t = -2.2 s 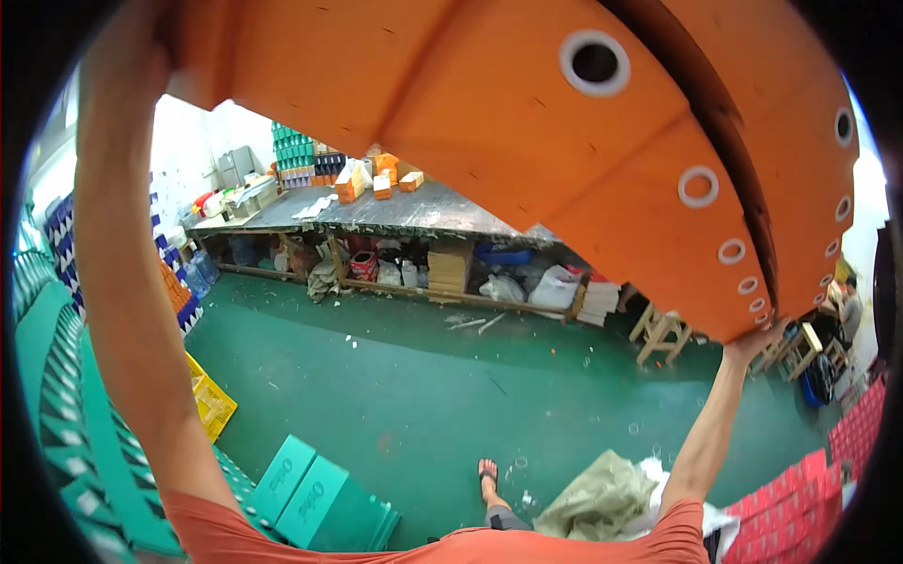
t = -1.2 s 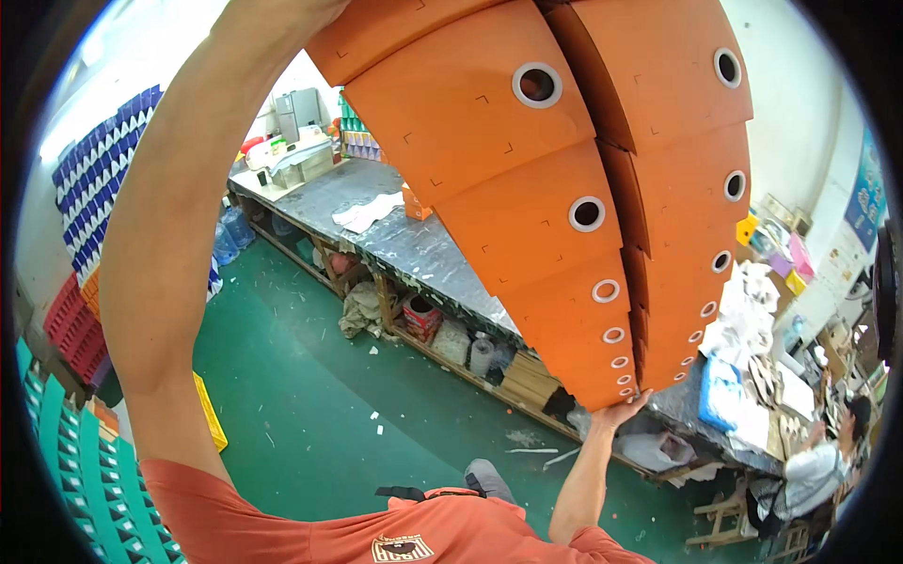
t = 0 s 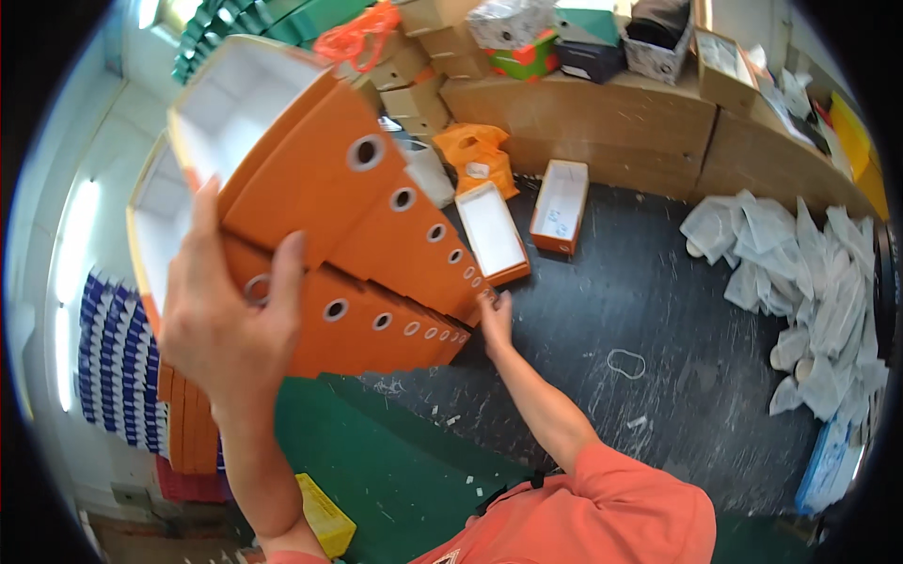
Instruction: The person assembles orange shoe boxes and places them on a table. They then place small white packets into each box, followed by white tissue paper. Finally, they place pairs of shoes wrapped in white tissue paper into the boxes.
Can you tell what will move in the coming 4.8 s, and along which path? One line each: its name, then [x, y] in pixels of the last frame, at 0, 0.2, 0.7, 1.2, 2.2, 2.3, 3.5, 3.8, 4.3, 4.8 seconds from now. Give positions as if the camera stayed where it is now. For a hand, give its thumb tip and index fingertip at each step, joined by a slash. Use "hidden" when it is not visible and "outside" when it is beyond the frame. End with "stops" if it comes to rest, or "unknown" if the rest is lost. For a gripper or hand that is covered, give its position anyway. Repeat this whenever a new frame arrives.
stack of nested orange shoe boxes: [332, 317] [303, 353] [291, 304] [323, 340] stops
stack of nested orange shoe boxes: [360, 197] [348, 211] [380, 261] stops
orange shoe box: hidden hidden hidden hidden [599, 405] [599, 403] [556, 397] [556, 397] [576, 246] [576, 226]
orange shoe box: hidden hidden hidden hidden [657, 351] [658, 354] [594, 385] [601, 387] [626, 234] [618, 224]
orange shoe box: hidden hidden hidden hidden [708, 384] [704, 384] [650, 391] [652, 388] [668, 255] [661, 235]
orange shoe box: hidden hidden [185, 98] [692, 420] [759, 367] [755, 366] [714, 352] [705, 364] [707, 251] [697, 238]
shoes in white tissue wrap: hidden hidden hidden hidden [751, 260] [751, 260] [755, 226] [744, 225] stops
left hand: [273, 255]/[218, 207] [268, 284]/[210, 234] [335, 387]/[268, 388] [610, 385]/[609, 343] [629, 389]/[622, 376] [628, 393]/[621, 380] [583, 412]/[569, 389] [584, 409]/[572, 391] [605, 252]/[593, 236] [581, 336]/[542, 327]
right hand: [467, 305]/[487, 294] [401, 307]/[443, 239] [253, 207]/[318, 8] [733, 449]/[712, 394] [746, 399]/[748, 391] [745, 398]/[746, 391] [757, 265]/[749, 253] [714, 385]/[726, 361] [720, 271]/[723, 263] [679, 316]/[671, 295]

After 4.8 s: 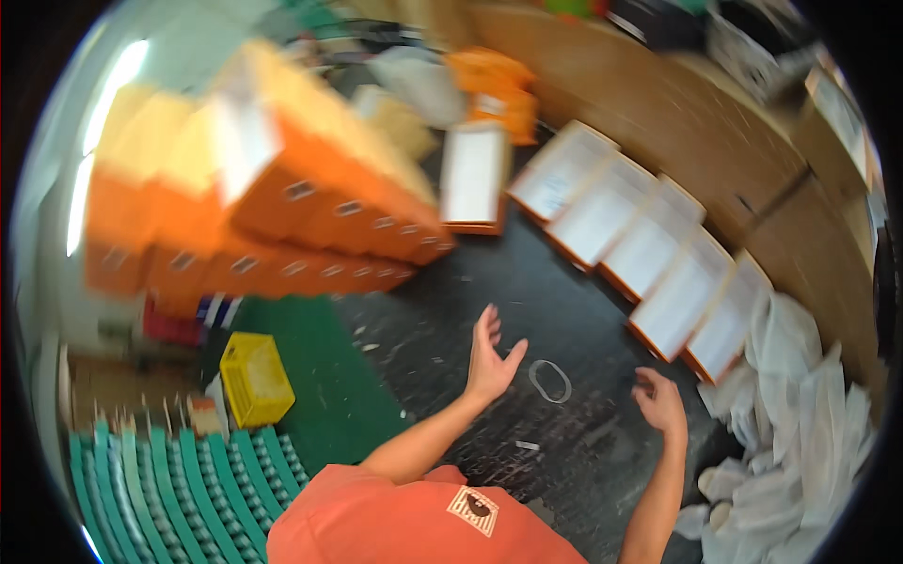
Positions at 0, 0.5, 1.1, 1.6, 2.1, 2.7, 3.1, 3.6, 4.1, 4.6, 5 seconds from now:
stack of nested orange shoe boxes: [212, 240] [220, 201] [273, 241] [273, 241] [273, 241] [273, 241] [273, 241] [265, 210] [328, 222] stops
orange shoe box with dot sticker: hidden hidden [468, 473] [520, 413] [498, 386] [572, 335] [587, 347] stops
orange shoe box: hidden hidden hidden hidden [538, 431] [608, 389] [626, 394] stops
orange shoe box: hidden hidden hidden hidden [601, 483] [656, 415] [662, 431] stops
orange shoe box: hidden [149, 152] outside [571, 512] [651, 537] [685, 461] [695, 452] stops
orange shoe box: hidden hidden hidden hidden hidden hidden hidden [218, 162] outside [562, 562] outside
left hand: [524, 341]/[489, 305] [209, 224]/[153, 282] [401, 526]/[352, 552] [503, 461]/[496, 415] [512, 427]/[521, 401] [571, 390]/[581, 363] [494, 356]/[440, 318] [247, 242]/[197, 271] outside [506, 527]/[511, 488] [522, 503]/[532, 487]
right hand: [652, 386]/[662, 357] [546, 483]/[557, 462] outside/[562, 534] [559, 535]/[573, 514] [615, 536]/[618, 533] [654, 497]/[659, 497] [685, 494]/[704, 494] [586, 530]/[604, 521] outside outside outside

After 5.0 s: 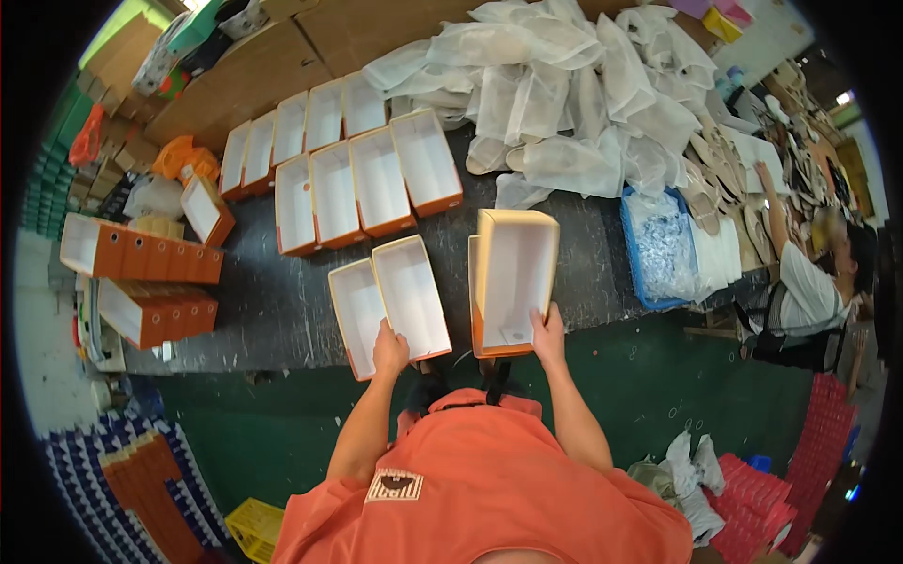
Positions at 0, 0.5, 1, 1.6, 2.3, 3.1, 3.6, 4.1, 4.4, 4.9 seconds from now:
stack of nested orange shoe boxes: [137, 254] [137, 254] [137, 254] [137, 254] [137, 254] [137, 254] [140, 250] [144, 278] stops
orange shoe box: [358, 317] [427, 292] [442, 278] stops
orange shoe box: [411, 298] [486, 285] hidden hidden [514, 268] stops
orange shoe box: [514, 282] [593, 284] hidden hidden [592, 276] stops
orange shoe box with dot sticker: hidden hidden hidden hidden [272, 346] [236, 236] stops
orange shoe box: hidden hidden hidden [48, 271] [329, 330] [363, 309] [353, 297] stops
orange shoe box: hidden hidden hidden hidden hidden hidden hidden [178, 206] [251, 305] [345, 295]
left hand: [395, 337]/[386, 320] [466, 341]/[451, 306] [248, 340]/[242, 333] [135, 321]/[145, 295] [269, 346]/[251, 340] [248, 255]/[236, 235] [225, 333]/[223, 326] [209, 283]/[204, 277] [180, 323]/[196, 302] [208, 311]/[203, 308]
right hand: [546, 311]/[550, 309] [622, 299]/[635, 286] [226, 267]/[234, 211] [61, 285]/[56, 205] [339, 369]/[338, 351] [365, 326]/[374, 318] [161, 240]/[166, 212] [139, 234]/[146, 223] [216, 320]/[217, 299] [327, 327]/[335, 322]

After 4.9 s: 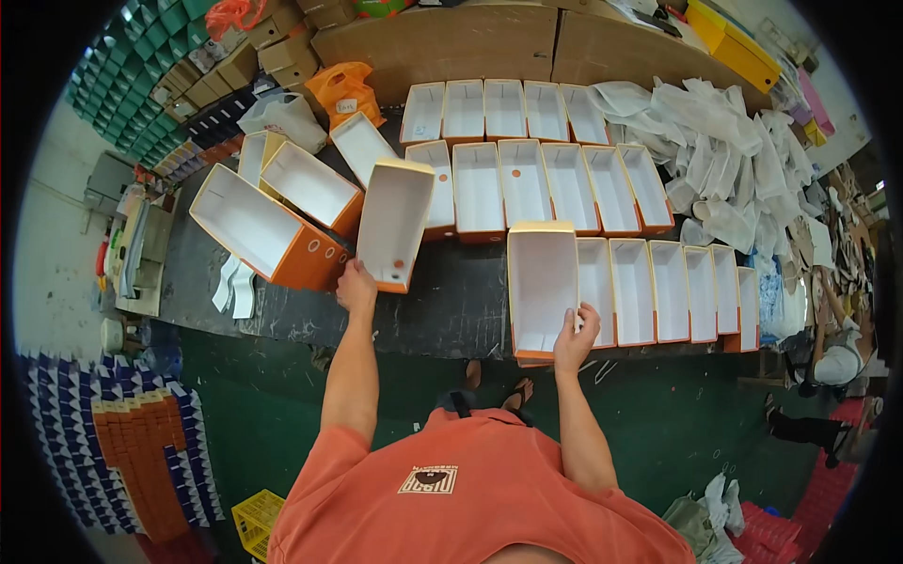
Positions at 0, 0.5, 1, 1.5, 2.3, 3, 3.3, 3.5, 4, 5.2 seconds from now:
stack of nested orange shoe boxes: [265, 230] [265, 230] [265, 230] [265, 230] [230, 256] stops
stack of nested orange shoe boxes: [313, 188] [313, 188] [313, 188] [313, 188] [292, 221] [298, 247] [320, 188] [319, 174] [405, 232] [315, 169]
orange shoe box: [543, 289] [491, 308] [482, 300] stops
orange shoe box with dot sticker: [394, 226] [399, 309] [438, 304] [391, 301] stops
orange shoe box: hidden hidden hidden hidden hidden [311, 302] [331, 324] [322, 314] [330, 300] [321, 309]
stack of orange box lids: [363, 147] [363, 147] [363, 147] [363, 147] [363, 147] [363, 147] [363, 147] [363, 147] [360, 163] [306, 175]
left hand: [364, 266]/[352, 261] [376, 347]/[372, 337] [399, 336]/[395, 328] [346, 303]/[296, 304] [280, 333]/[283, 329] [318, 327]/[316, 310] [321, 345]/[315, 325] [325, 299]/[315, 287] [358, 196]/[350, 189] [324, 315]/[313, 300]
right hand: [572, 312]/[579, 309] [510, 329]/[526, 302] [459, 312]/[466, 309] [411, 311]/[420, 304] [355, 256]/[356, 240] [369, 307]/[373, 289] [391, 234]/[394, 226] [397, 228]/[400, 219] [441, 317]/[458, 299] [376, 198]/[385, 191]

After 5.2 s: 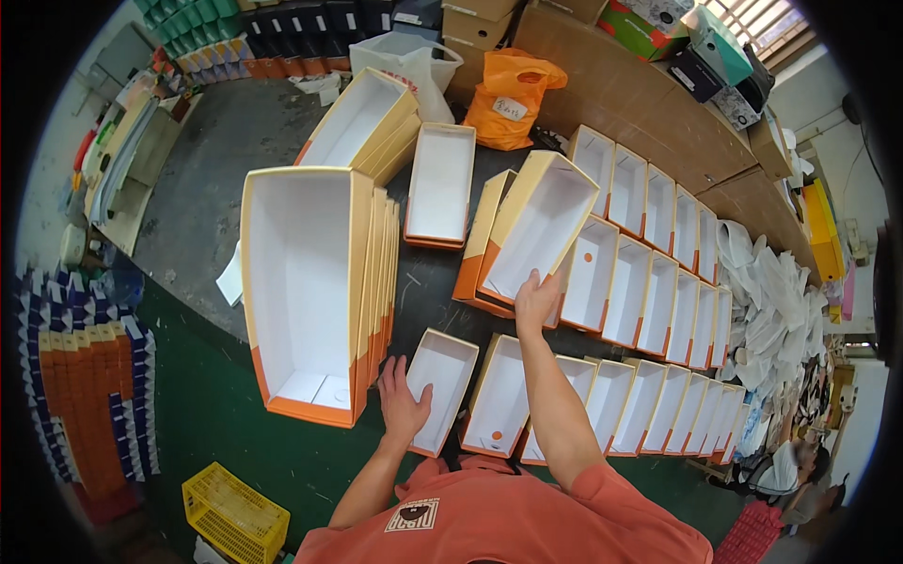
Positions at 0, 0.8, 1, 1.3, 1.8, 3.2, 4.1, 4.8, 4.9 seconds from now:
orange shoe box: [439, 391] [480, 365] stops
orange shoe box: hidden [427, 358] [437, 363] [349, 321] [419, 344] stops
handful of small white-blue packets: hidden hidden hidden hidden hidden [737, 416] [751, 412] [728, 422] [716, 424]
left hand: [422, 382]/[409, 358] [366, 378]/[385, 367] [341, 404]/[353, 388] [340, 387]/[342, 383] [529, 374]/[505, 368] [715, 494]/[708, 487] [721, 443]/[725, 429] [728, 420]/[724, 410] [722, 423]/[716, 412]
right hand: [536, 268]/[547, 263] [448, 395]/[457, 385] [449, 416]/[461, 387] [613, 461]/[620, 444] [691, 480]/[695, 475] [728, 422]/[738, 410] [752, 408]/[754, 404] [739, 413]/[739, 407] [742, 413]/[740, 407]

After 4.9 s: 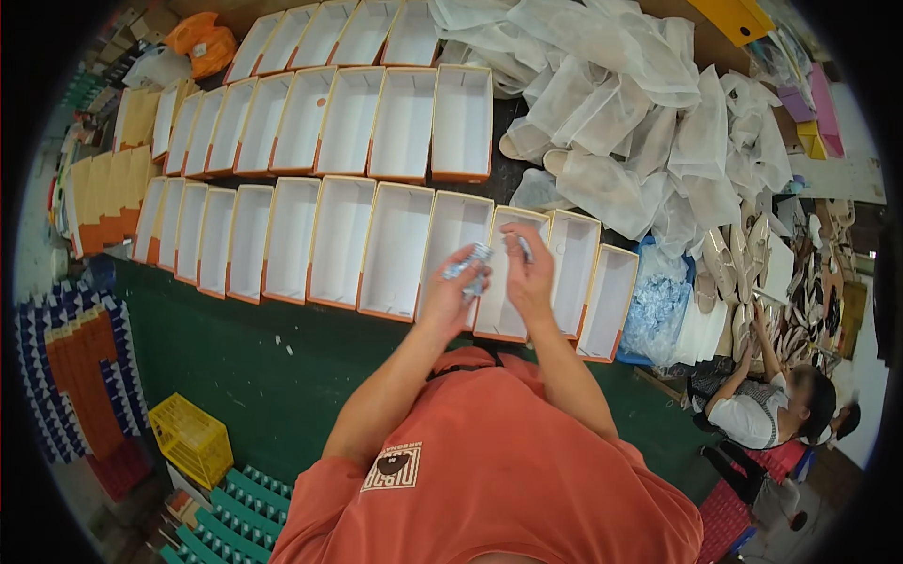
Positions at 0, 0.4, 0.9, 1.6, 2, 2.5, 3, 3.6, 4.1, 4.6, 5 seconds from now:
handful of small white-blue packets: [471, 268] [427, 277] [425, 287] [532, 296] [379, 260] [370, 290] [314, 276] [291, 251] [294, 239] [302, 155] [282, 146]
left hand: [478, 265]/[475, 248] [442, 280]/[432, 268] [439, 291]/[434, 294] [547, 302]/[536, 292] [391, 271]/[384, 263] [378, 275]/[377, 271] [315, 277]/[317, 261] [292, 247]/[298, 250] [291, 234]/[303, 239] [296, 156]/[300, 142] [284, 135]/[288, 144]
right hand: [505, 240]/[504, 231] [579, 264]/[569, 258] [503, 256]/[502, 245] [589, 289]/[582, 283] [618, 284]/[614, 279] [452, 271]/[451, 249] [345, 248]/[347, 239] [346, 215]/[349, 213] [319, 217]/[320, 220] [371, 153]/[381, 145] [392, 207]/[397, 201]

